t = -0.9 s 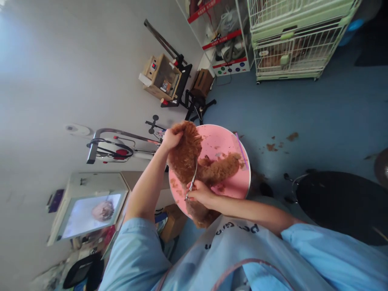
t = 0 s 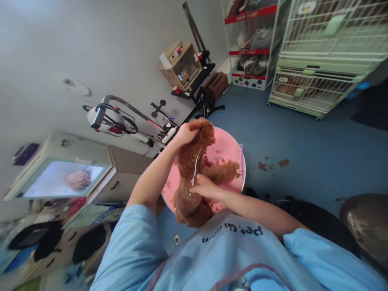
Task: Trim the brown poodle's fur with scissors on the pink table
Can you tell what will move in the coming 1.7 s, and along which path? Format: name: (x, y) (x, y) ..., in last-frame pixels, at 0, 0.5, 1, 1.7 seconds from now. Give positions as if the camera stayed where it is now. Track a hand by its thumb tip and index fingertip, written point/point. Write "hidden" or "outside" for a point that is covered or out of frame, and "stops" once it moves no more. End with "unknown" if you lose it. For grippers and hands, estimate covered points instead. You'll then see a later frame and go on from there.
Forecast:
left hand: (197, 130)/(203, 125) (194, 130)/(197, 125) (187, 130)/(190, 126) (183, 130)/(183, 128)
right hand: (190, 192)/(191, 189) (199, 190)/(198, 185) unknown

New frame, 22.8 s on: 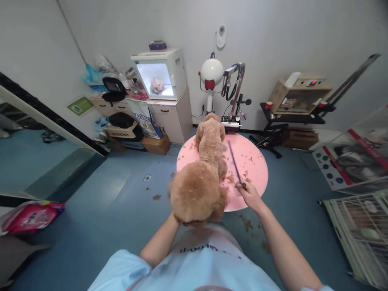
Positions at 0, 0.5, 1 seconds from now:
curved silver scissors: (241, 186) (249, 164) (228, 261)
purple grooming comb: (235, 162) (235, 141) (202, 202)
right hand: (235, 184)/(237, 189) (240, 168)/(246, 180) (231, 218)/(223, 212)

